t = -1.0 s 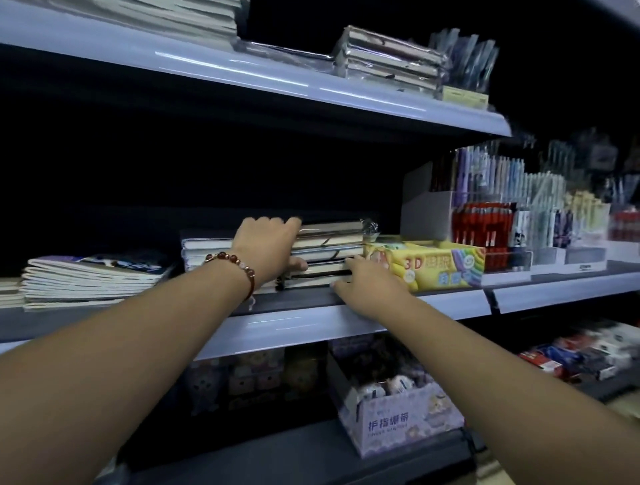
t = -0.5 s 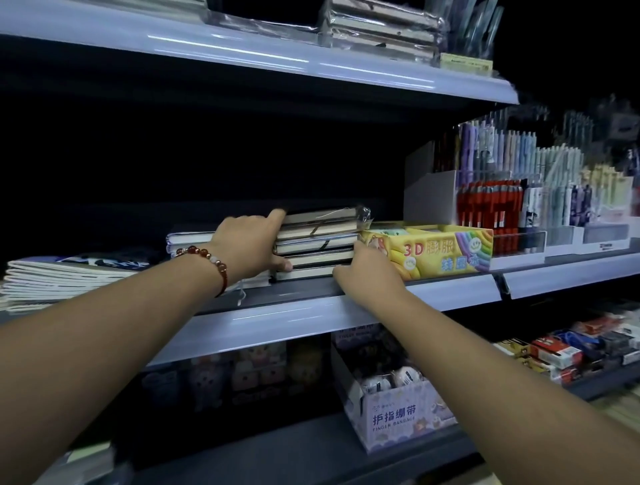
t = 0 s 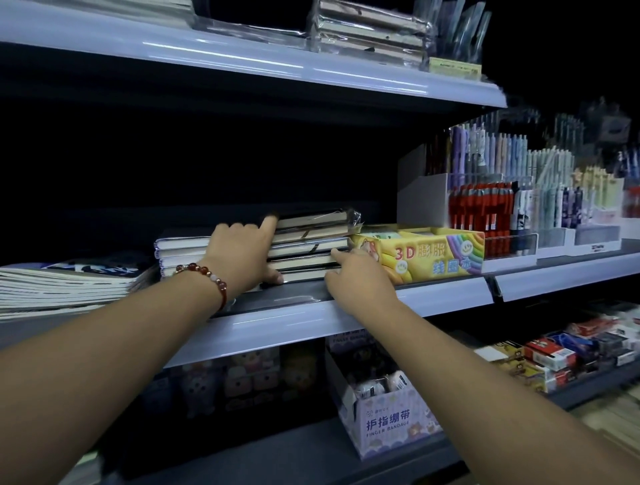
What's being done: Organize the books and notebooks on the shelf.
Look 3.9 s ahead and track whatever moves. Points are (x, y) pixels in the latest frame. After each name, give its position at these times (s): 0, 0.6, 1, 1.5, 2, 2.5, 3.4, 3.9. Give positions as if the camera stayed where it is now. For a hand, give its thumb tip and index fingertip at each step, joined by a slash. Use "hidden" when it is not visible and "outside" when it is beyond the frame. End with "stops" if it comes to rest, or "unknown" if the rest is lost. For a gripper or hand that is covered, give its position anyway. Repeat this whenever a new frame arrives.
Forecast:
left hand: (286, 272)/(272, 208) (286, 209)/(260, 189) (276, 239)/(259, 217) (252, 238)/(232, 200) (179, 294)/(149, 236) (190, 276)/(159, 241) (190, 288)/(155, 251) (188, 289)/(157, 255)
right hand: (336, 270)/(336, 247) (323, 250)/(342, 232) (342, 256)/(347, 226) (332, 245)/(346, 225) (231, 294)/(264, 288) (266, 282)/(283, 282) (258, 280)/(282, 281) (275, 276)/(282, 285)

